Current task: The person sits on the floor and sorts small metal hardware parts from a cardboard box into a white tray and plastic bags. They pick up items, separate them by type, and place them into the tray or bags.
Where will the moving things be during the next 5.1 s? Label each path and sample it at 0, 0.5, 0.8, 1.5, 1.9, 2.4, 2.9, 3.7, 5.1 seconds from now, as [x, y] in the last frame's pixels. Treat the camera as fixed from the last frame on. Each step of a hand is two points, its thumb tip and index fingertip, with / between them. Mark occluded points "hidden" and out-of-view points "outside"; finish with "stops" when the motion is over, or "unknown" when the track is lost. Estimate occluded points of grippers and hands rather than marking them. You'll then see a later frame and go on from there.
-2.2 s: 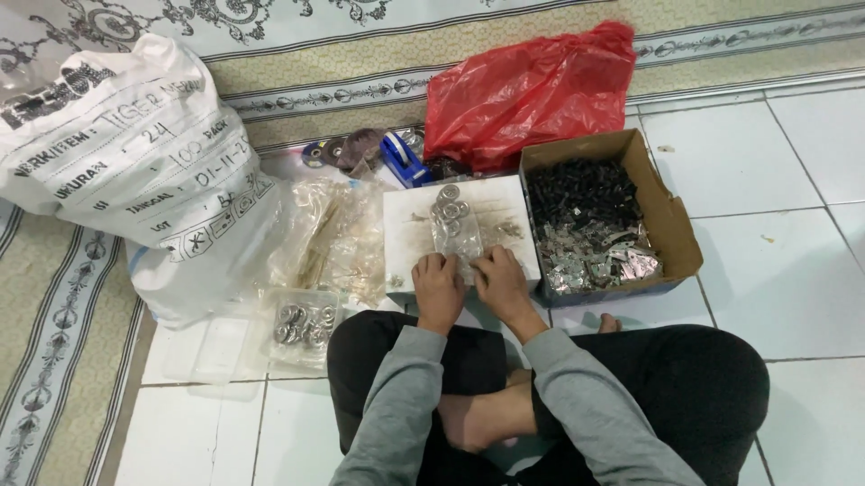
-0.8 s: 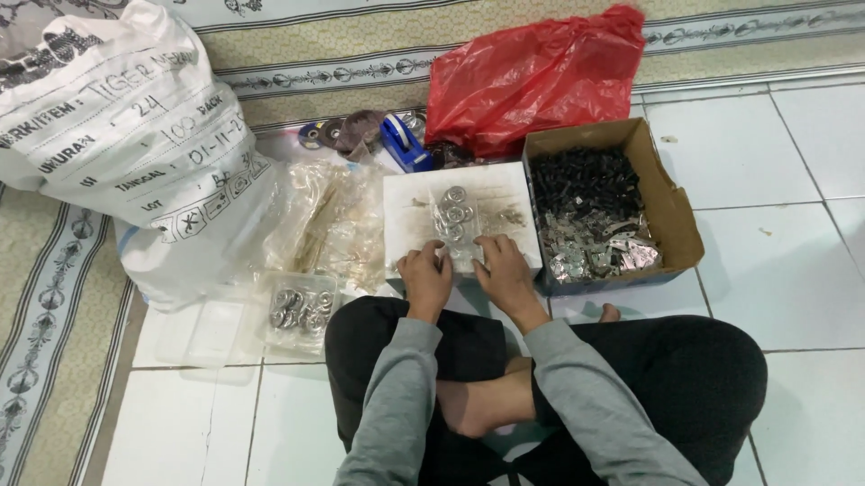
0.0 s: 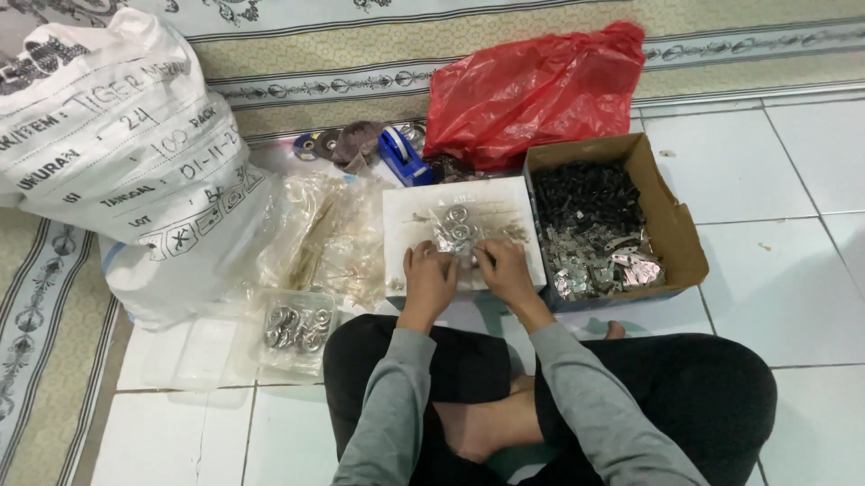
strip of clear tape: hidden hidden hidden hidden [419, 170] [419, 170] [428, 169] [465, 229] hidden
left hand: [457, 261]/[457, 270] [447, 250]/[447, 253] [468, 262]/[464, 244] [495, 270]/[477, 243] [493, 277]/[474, 251] [506, 277]/[478, 243] [490, 284]/[471, 251] [498, 272]/[475, 244] [469, 266]/[462, 238]
right hand: [473, 247]/[476, 259] [473, 243]/[478, 245] [472, 243]/[482, 232] [430, 158]/[432, 155] [414, 162]/[417, 162] [420, 164]/[424, 167] [433, 171]/[443, 158] [470, 234]/[470, 227] [501, 219]/[499, 206]

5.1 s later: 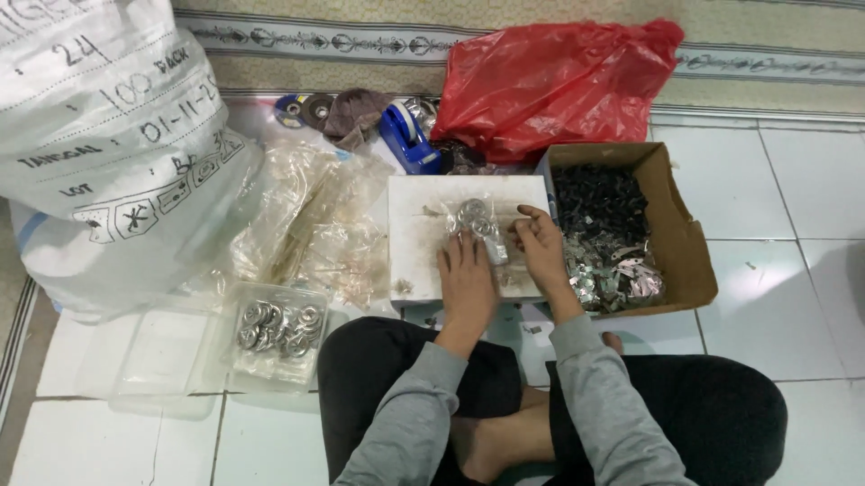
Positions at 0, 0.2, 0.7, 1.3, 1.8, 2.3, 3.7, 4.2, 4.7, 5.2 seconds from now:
clear plastic bag of metal rings: [476, 227] [475, 223] [488, 240] [487, 238] [485, 242] [488, 243] [267, 329] [283, 332] stops
left hand: [486, 273]/[481, 242] [479, 253]/[481, 239] [453, 231]/[463, 231] [493, 262]/[486, 228] [466, 243]/[446, 229] [455, 247]/[455, 245] [309, 382]/[282, 353] [423, 312]/[404, 280] [487, 300]/[471, 263] [532, 293]/[541, 272]
right hand: [521, 223]/[518, 209] [520, 256]/[514, 211] [505, 218]/[498, 214] [481, 263]/[489, 228] [513, 244]/[530, 233] [517, 233]/[517, 231] [275, 359]/[289, 324] [437, 271]/[442, 247] [487, 301]/[497, 265] [616, 267]/[619, 255]

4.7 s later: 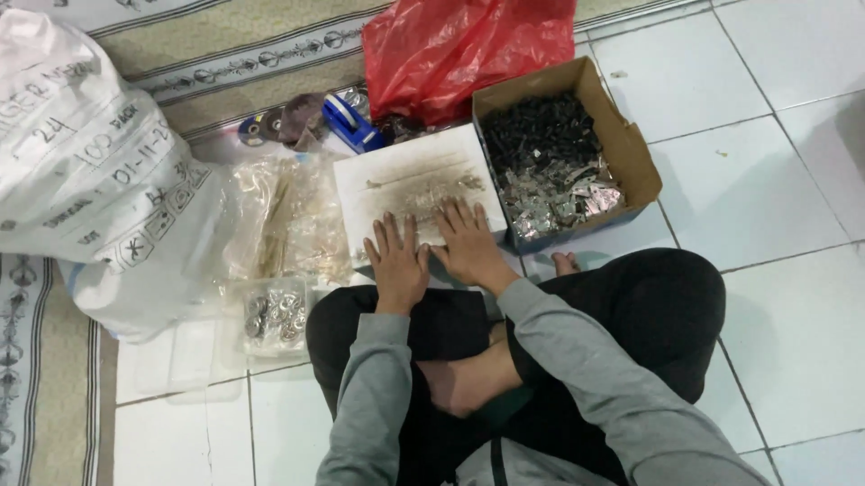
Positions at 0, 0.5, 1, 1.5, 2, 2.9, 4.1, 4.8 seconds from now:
bunch of flat silver metal plates: hidden hidden hidden hidden hidden [553, 162] [427, 183] [442, 184]
left hand: [427, 245]/[409, 216] [463, 228]/[465, 207] [594, 213]/[595, 214] [599, 208]/[598, 205] [597, 194]/[593, 186] [560, 169]/[553, 162] [423, 201]/[414, 188] [584, 196]/[581, 167]
right hand: [429, 246]/[434, 213] [548, 185]/[553, 175] [614, 187]/[611, 193] [612, 191]/[608, 200] [620, 186]/[616, 194] [556, 157]/[565, 167] [439, 182]/[431, 175] [620, 184]/[614, 167]

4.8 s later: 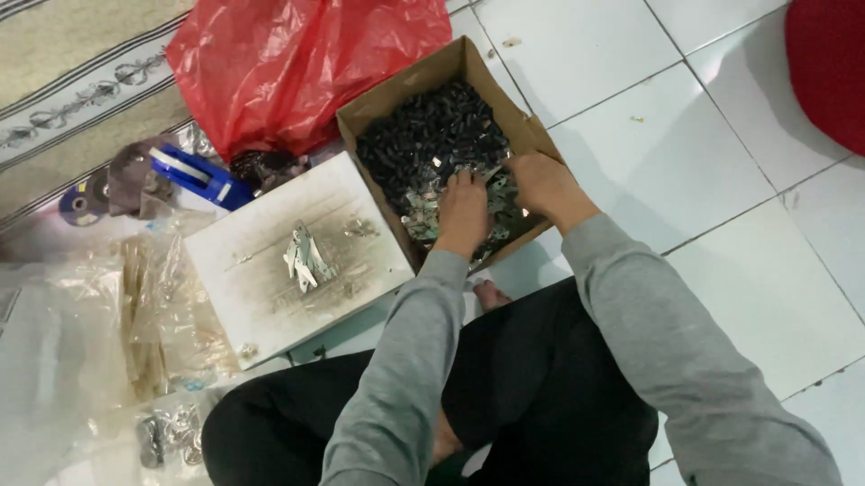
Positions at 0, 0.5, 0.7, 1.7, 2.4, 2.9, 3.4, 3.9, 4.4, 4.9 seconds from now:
bunch of flat silver metal plates: hidden hidden hidden hidden hidden hidden [442, 185] [304, 247] [306, 243] hidden
left hand: [486, 215]/[476, 182] [484, 205]/[485, 189] [484, 207]/[486, 186] [491, 185]/[487, 181] [479, 183]/[480, 181] [489, 195]/[492, 189] [438, 197]/[429, 188] [296, 255]/[284, 248] [314, 266]/[289, 242] [487, 209]/[487, 209]
right hand: [521, 194]/[512, 173] [517, 191]/[510, 189] [516, 196]/[507, 186] [527, 184]/[528, 194] [519, 167]/[522, 161] [518, 164]/[518, 164] [458, 180]/[464, 171] [323, 244]/[328, 233] [350, 230]/[338, 226] [530, 177]/[529, 185]

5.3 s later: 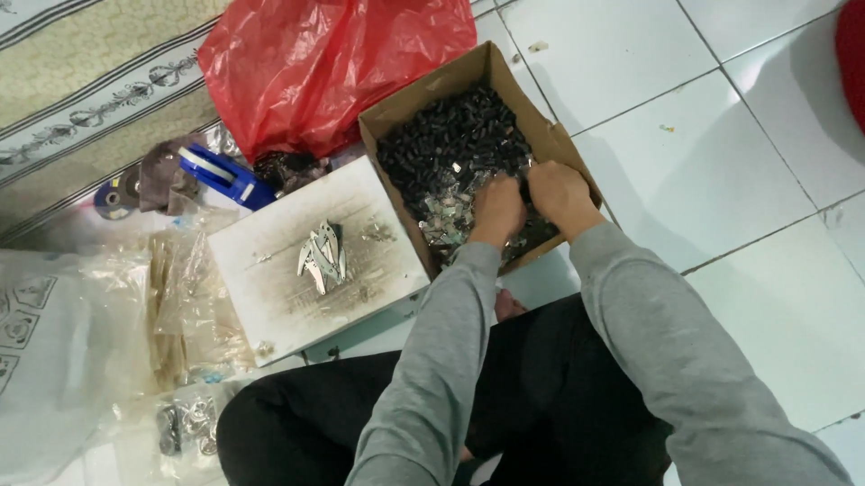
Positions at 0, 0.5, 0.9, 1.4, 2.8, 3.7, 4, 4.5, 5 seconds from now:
bunch of flat silver metal plates: hidden hidden [512, 183] [319, 246] hidden hidden hidden hidden hidden
left hand: [512, 200]/[512, 199] [518, 203]/[522, 201] [491, 190]/[496, 178] [339, 259]/[306, 250] [320, 272]/[294, 245] [339, 300]/[299, 275] [343, 310]/[294, 292] [476, 258]/[469, 235] [520, 226]/[521, 219]
right hand: [543, 181]/[543, 193] [542, 179]/[540, 187] [539, 180]/[541, 189] [367, 232]/[365, 218] [399, 189]/[403, 167] [328, 305]/[327, 250] [334, 301]/[339, 251] [554, 208]/[559, 204] [551, 204]/[550, 210]

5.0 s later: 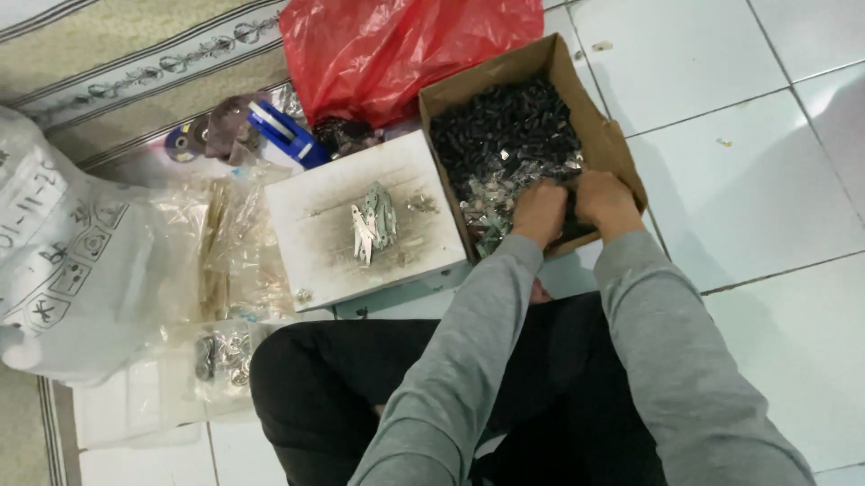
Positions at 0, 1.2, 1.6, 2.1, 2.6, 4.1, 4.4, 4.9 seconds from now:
bunch of flat silver metal plates: [373, 223] [373, 223] [373, 223] [368, 208] [373, 209] [374, 195] [365, 215] [355, 225]
bunch of flat silver metal plates: hidden [468, 189] [366, 197] hidden hidden hidden hidden hidden
left hand: [554, 212]/[556, 205] [460, 185]/[469, 173] [353, 195]/[348, 179] [368, 230]/[352, 231] [365, 236]/[360, 240] [384, 229]/[352, 197] [335, 220]/[319, 204] [175, 293]/[173, 291]
right hand: [588, 195]/[586, 202] [479, 183]/[476, 177] [379, 197]/[378, 188] [379, 228]/[378, 220] [385, 232]/[382, 226] [355, 248]/[362, 207] [361, 242]/[365, 194] [351, 248]/[360, 205]

